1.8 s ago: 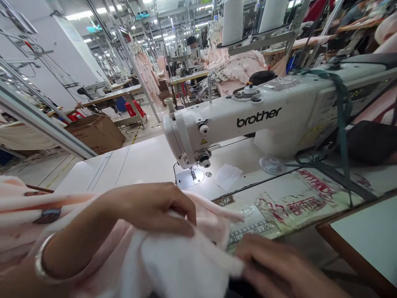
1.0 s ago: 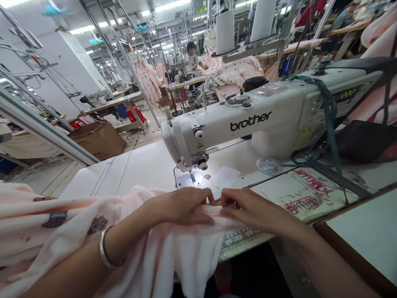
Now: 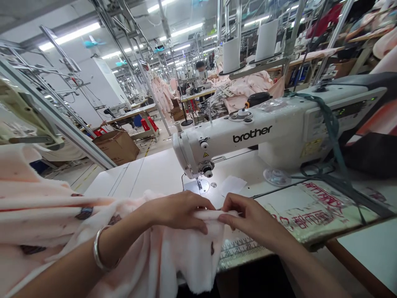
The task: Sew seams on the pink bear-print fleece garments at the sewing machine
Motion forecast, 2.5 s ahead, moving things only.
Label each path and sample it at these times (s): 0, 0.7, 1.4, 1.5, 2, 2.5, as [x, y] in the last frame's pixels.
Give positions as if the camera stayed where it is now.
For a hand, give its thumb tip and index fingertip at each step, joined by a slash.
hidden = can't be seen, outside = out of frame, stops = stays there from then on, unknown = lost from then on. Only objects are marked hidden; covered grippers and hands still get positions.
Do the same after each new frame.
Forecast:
pink bear-print fleece garment: [105, 225] [108, 221] [122, 228] [126, 224] [134, 217] [132, 220]
left hand: [209, 235]/[216, 216] [199, 203]/[196, 211] [208, 216]/[207, 224] [209, 214]/[211, 220] [211, 213]/[212, 219] [212, 217]/[212, 220]
right hand: [221, 217]/[226, 219] [212, 200]/[213, 199] [233, 265]/[228, 251] [234, 227]/[229, 222] [222, 213]/[222, 212] [220, 219]/[221, 220]

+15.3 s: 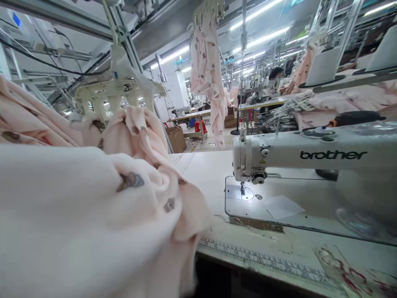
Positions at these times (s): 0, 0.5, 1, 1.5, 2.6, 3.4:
pink bear-print fleece garment: hidden [172, 175] [196, 176] [206, 184] [198, 178] [195, 181]

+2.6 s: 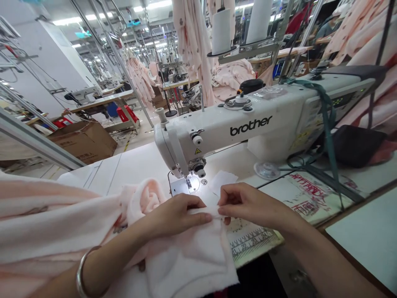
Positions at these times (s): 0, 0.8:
pink bear-print fleece garment: [115, 223] [107, 236]
left hand: [212, 218]/[203, 221] [212, 231]/[210, 233]
right hand: [220, 212]/[225, 211] [225, 229]/[227, 232]

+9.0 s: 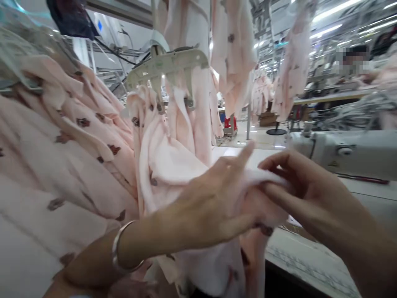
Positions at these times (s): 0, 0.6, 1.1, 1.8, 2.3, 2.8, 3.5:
pink bear-print fleece garment: [186, 178] [198, 172] [202, 170] [220, 179] [218, 176] [232, 175] [232, 176]

